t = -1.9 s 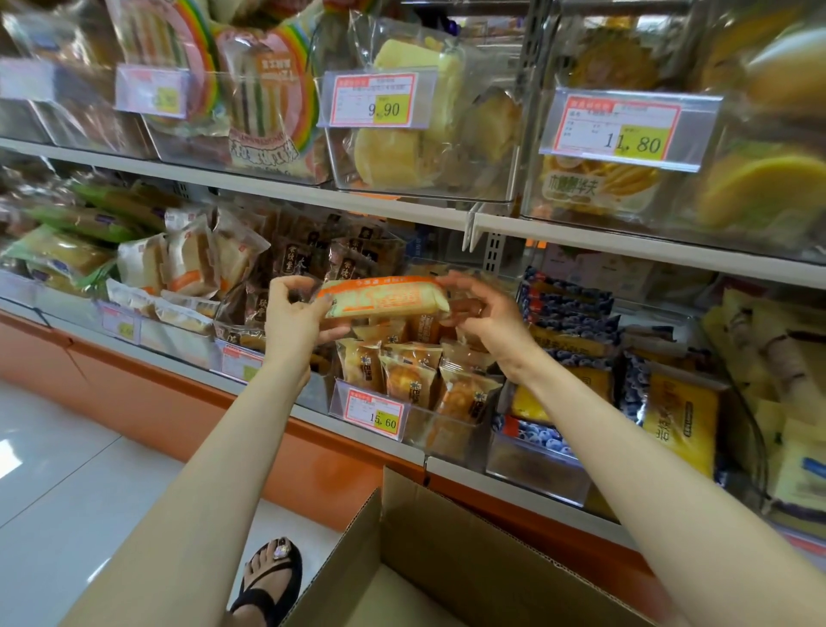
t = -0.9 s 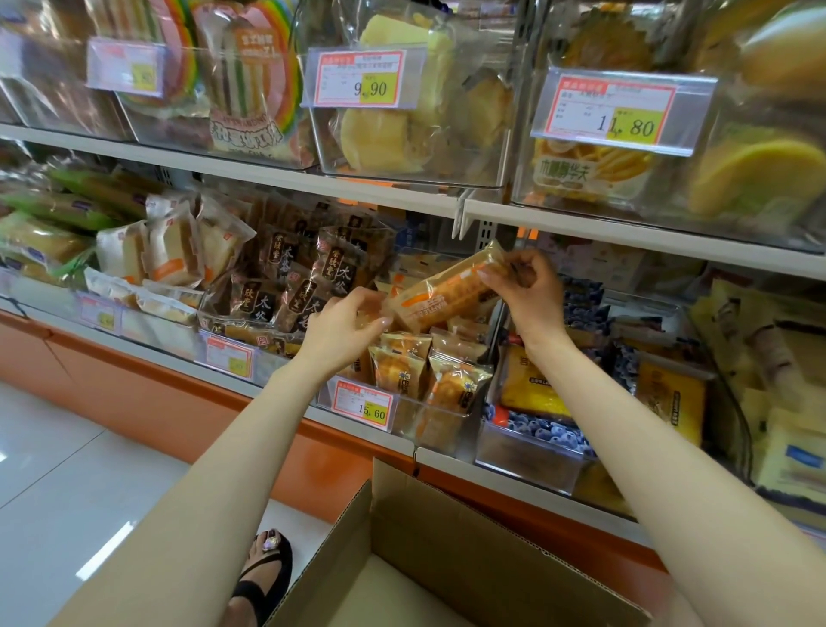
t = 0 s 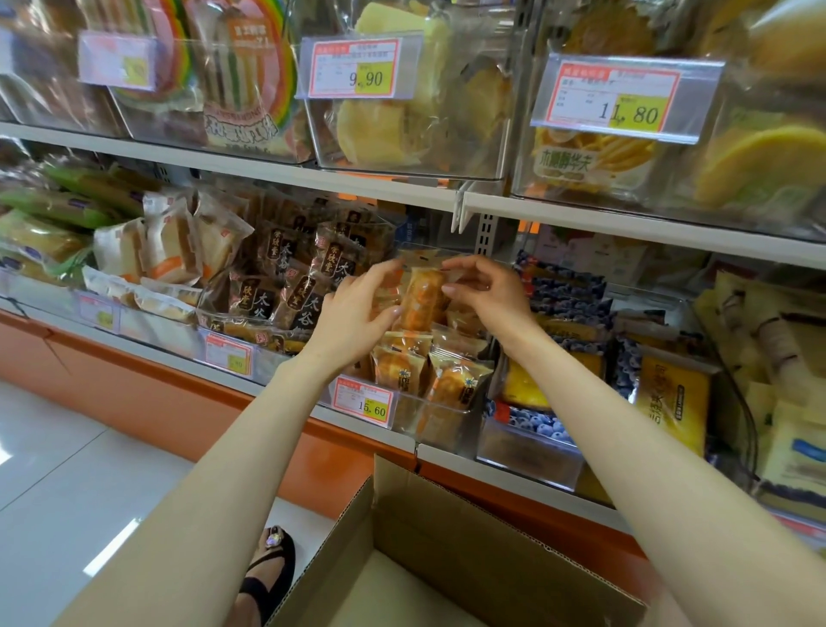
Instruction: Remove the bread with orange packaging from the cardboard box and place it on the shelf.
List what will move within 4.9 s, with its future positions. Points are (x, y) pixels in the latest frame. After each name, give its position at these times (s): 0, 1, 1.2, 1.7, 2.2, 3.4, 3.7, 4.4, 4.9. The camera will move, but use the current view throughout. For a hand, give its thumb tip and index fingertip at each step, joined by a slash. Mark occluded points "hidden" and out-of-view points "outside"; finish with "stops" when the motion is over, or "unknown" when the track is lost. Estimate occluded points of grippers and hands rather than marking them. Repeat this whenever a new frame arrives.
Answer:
orange-wrapped bread: hidden hidden (375, 289) (368, 288) (345, 248) (414, 267) (403, 271) (411, 302) hidden
left hand: (399, 302)/(399, 256) (371, 277)/(375, 275) (371, 288)/(370, 281) (345, 259)/(357, 257) (287, 219)/(286, 220) (364, 322)/(369, 312) (375, 292)/(374, 239) (363, 288)/(366, 271) (383, 290)/(397, 286)
right hand: (442, 289)/(441, 267) (440, 295)/(434, 292) (448, 287)/(442, 286) (445, 285)/(438, 282) (421, 287)/(418, 260) (442, 255)/(454, 238) (419, 264)/(433, 244) (424, 285)/(417, 271) (430, 290)/(429, 291)

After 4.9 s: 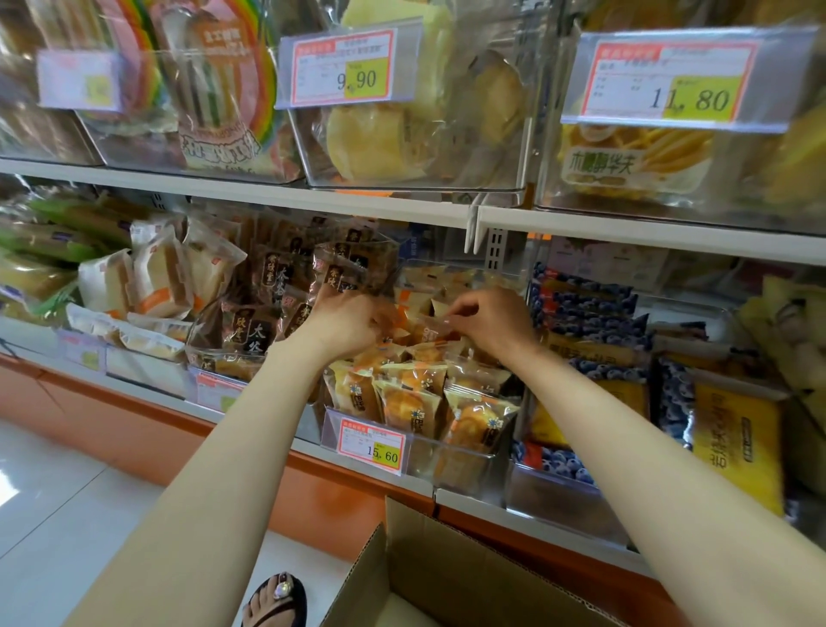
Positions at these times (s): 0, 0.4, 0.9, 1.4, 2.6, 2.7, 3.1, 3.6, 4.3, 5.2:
orange-wrapped bread: (419, 326) (428, 318) (399, 291) (425, 274) (434, 321) (433, 331) (436, 336) hidden hidden hidden
orange-wrapped bread: hidden hidden hidden hidden hidden hidden hidden (449, 314) (411, 284) (411, 303)
left hand: (389, 317)/(405, 310) (422, 318)/(420, 279) (373, 285)/(361, 275) (373, 268)/(368, 271) (429, 321)/(431, 267) (422, 320)/(436, 300) (417, 325)/(438, 326) (439, 308)/(448, 294) (362, 267)/(352, 269) (339, 299)/(322, 275)
right hand: (441, 313)/(440, 314) (439, 290)/(435, 285) (444, 308)/(449, 272) (461, 288)/(465, 272) (451, 315)/(447, 308) (454, 322)/(447, 318) (479, 318)/(467, 319) (501, 302)/(487, 297) (487, 301)/(477, 282) (473, 293)/(480, 276)

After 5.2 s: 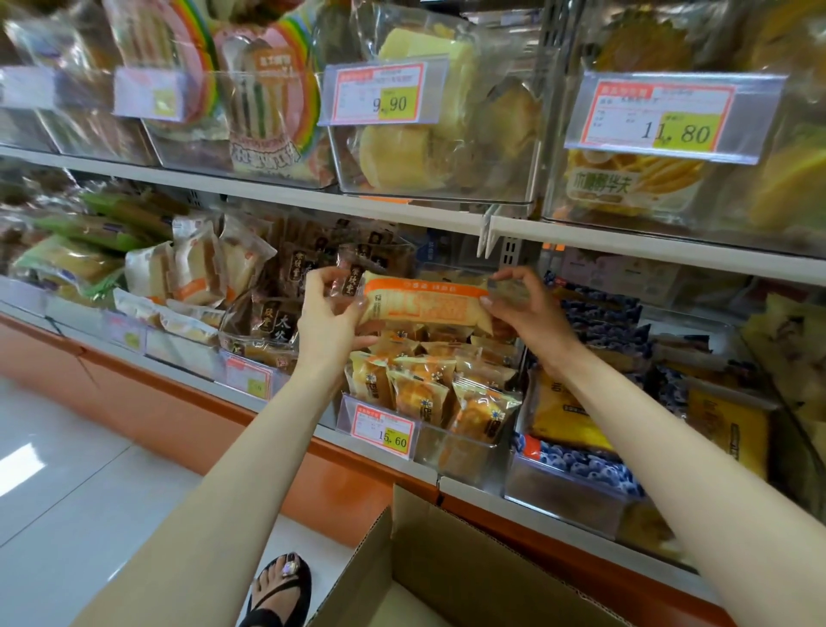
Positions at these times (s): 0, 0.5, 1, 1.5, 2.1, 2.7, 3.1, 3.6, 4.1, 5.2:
orange-wrapped bread: (425, 301) (438, 292) (443, 288) (498, 284) (479, 297) (477, 307) hidden hidden hidden hidden
orange-wrapped bread: hidden hidden hidden hidden hidden hidden (502, 313) (504, 315) (496, 298) (451, 291)
left hand: (360, 294)/(346, 272) (381, 302)/(375, 288) (385, 292)/(385, 292) (428, 308)/(426, 292) (464, 300)/(469, 253) (446, 304)/(465, 289) (450, 313)/(469, 304) (499, 317)/(498, 300) (473, 273)/(469, 269) (381, 280)/(371, 273)
right hand: (483, 295)/(490, 280) (487, 300)/(488, 277) (484, 289)/(487, 271) (526, 278)/(542, 258) (490, 291)/(494, 272) (495, 303)/(477, 287) (528, 294)/(519, 276) (543, 295)/(534, 280) (545, 303)/(536, 290) (514, 323)/(503, 274)

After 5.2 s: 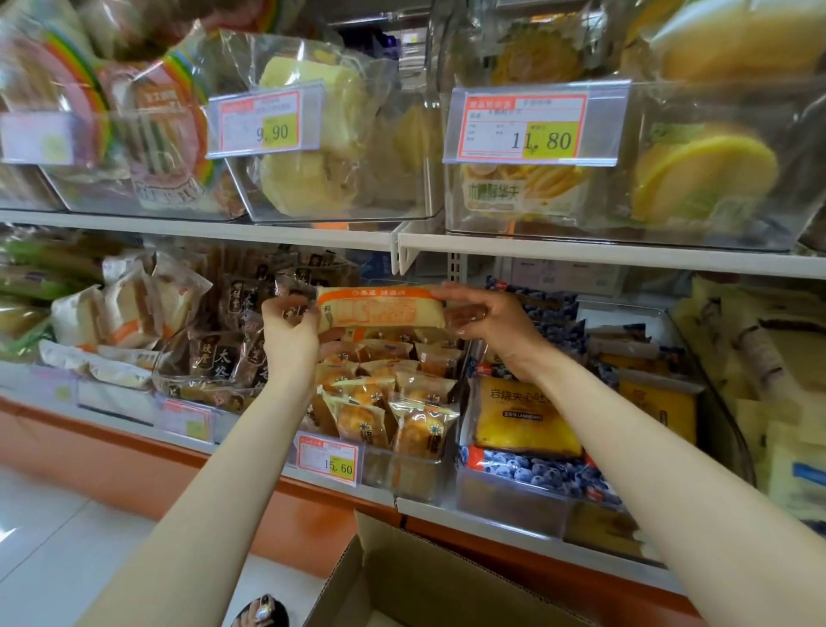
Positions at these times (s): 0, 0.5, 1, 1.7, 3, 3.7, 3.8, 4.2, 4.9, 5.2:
orange-wrapped bread: (381, 309) (405, 308) (469, 276) (464, 304) (459, 307) hidden hidden hidden hidden hidden
orange-wrapped bread: hidden hidden hidden hidden hidden (368, 323) (368, 323) (360, 326) (333, 319) (337, 323)
left hand: (311, 305)/(300, 299) (366, 320)/(350, 310) (415, 326)/(412, 304) (441, 338)/(442, 295) (436, 331)/(460, 318) (342, 324)/(351, 312) (346, 322)/(354, 308) (344, 321)/(355, 318) (322, 296)/(317, 294) (326, 301)/(324, 300)
right hand: (451, 333)/(433, 286) (456, 299)/(453, 282) (505, 268)/(515, 254) (492, 274)/(493, 269) (495, 303)/(483, 285) (463, 304)/(448, 291) (446, 308)/(429, 297) (414, 322)/(401, 310) (372, 347)/(377, 303) (371, 353)/(378, 304)

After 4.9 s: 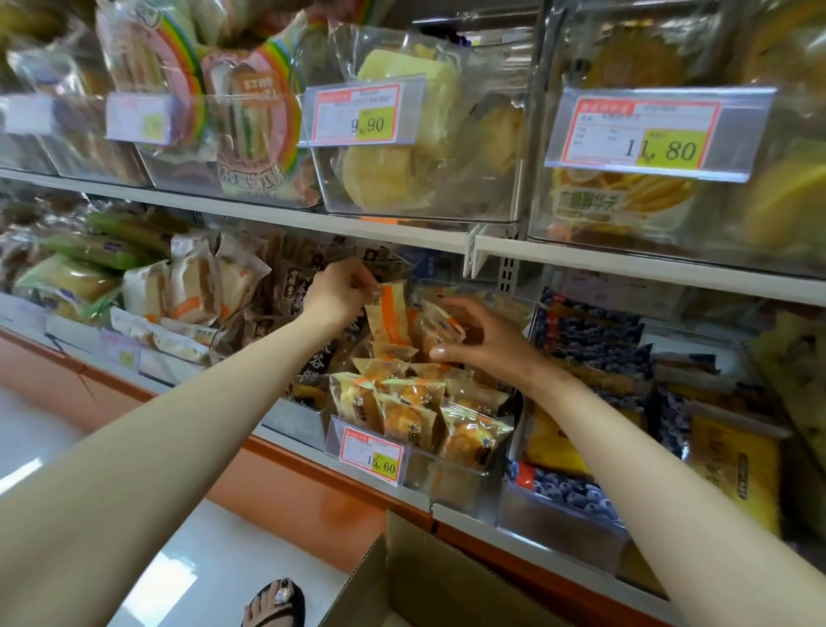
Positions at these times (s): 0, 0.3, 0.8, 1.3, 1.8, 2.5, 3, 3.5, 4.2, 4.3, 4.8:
orange-wrapped bread: (388, 315) (391, 320) (371, 297) (358, 301) (395, 321) (419, 310) (435, 306) (419, 313) hidden hidden hidden
left hand: (379, 291)/(376, 289) (382, 297)/(381, 295) (333, 270)/(331, 268) (301, 305)/(305, 301) (333, 298)/(332, 300) (368, 301)/(355, 308) (387, 334)/(392, 307) (408, 316)/(417, 267) (384, 316)/(387, 315) (384, 324)/(387, 326) (383, 348)/(385, 338)
right hand: (427, 348)/(434, 304) (424, 353)/(434, 305) (435, 352)/(433, 318) (436, 339)/(437, 282) (454, 329)/(441, 303) (451, 303)/(453, 290) (457, 292)/(466, 276) (445, 319)/(439, 292) (442, 341)/(441, 344) (452, 332)/(449, 340) (452, 333)/(452, 336)

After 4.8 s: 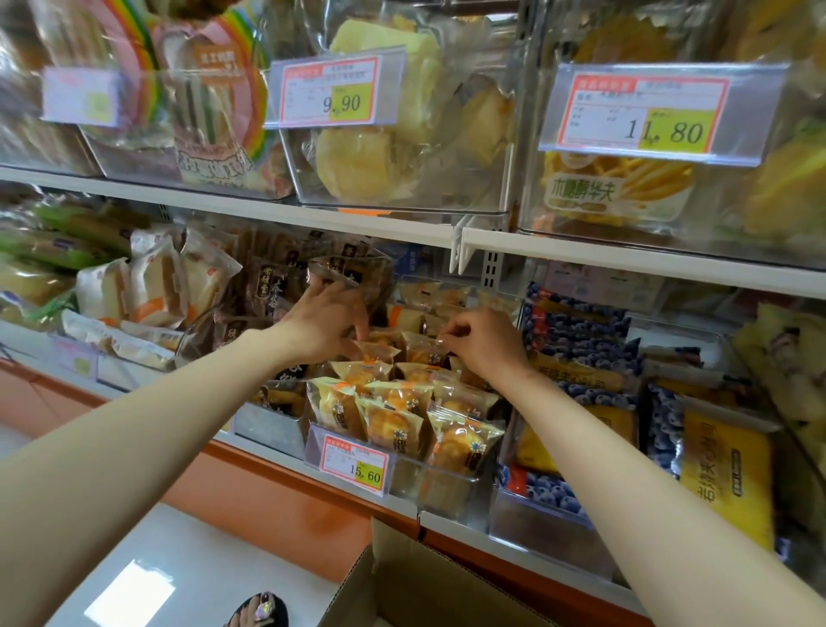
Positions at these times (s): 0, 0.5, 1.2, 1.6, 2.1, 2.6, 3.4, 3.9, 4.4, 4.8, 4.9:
orange-wrapped bread: (405, 318) (405, 318) (405, 318) (402, 324) (384, 284) (362, 284) (395, 297) (409, 303) (409, 333) (445, 290) (443, 290)
left hand: (365, 348)/(366, 338) (366, 332)/(371, 334) (398, 301)/(407, 288) (397, 296)/(400, 297) (358, 252)/(357, 246) (314, 258)/(308, 256) (353, 286)/(342, 285) (382, 287)/(380, 287) (414, 284)/(416, 288) (390, 331)/(397, 311) (393, 327)/(401, 324)
right hand: (437, 331)/(436, 334) (435, 334)/(436, 335) (473, 311)/(464, 306) (461, 328)/(432, 326) (465, 326)/(435, 324) (422, 332)/(414, 266) (437, 291)/(435, 290) (426, 291)/(432, 298) (422, 285)/(427, 288) (476, 256)/(490, 253) (475, 256)/(492, 252)

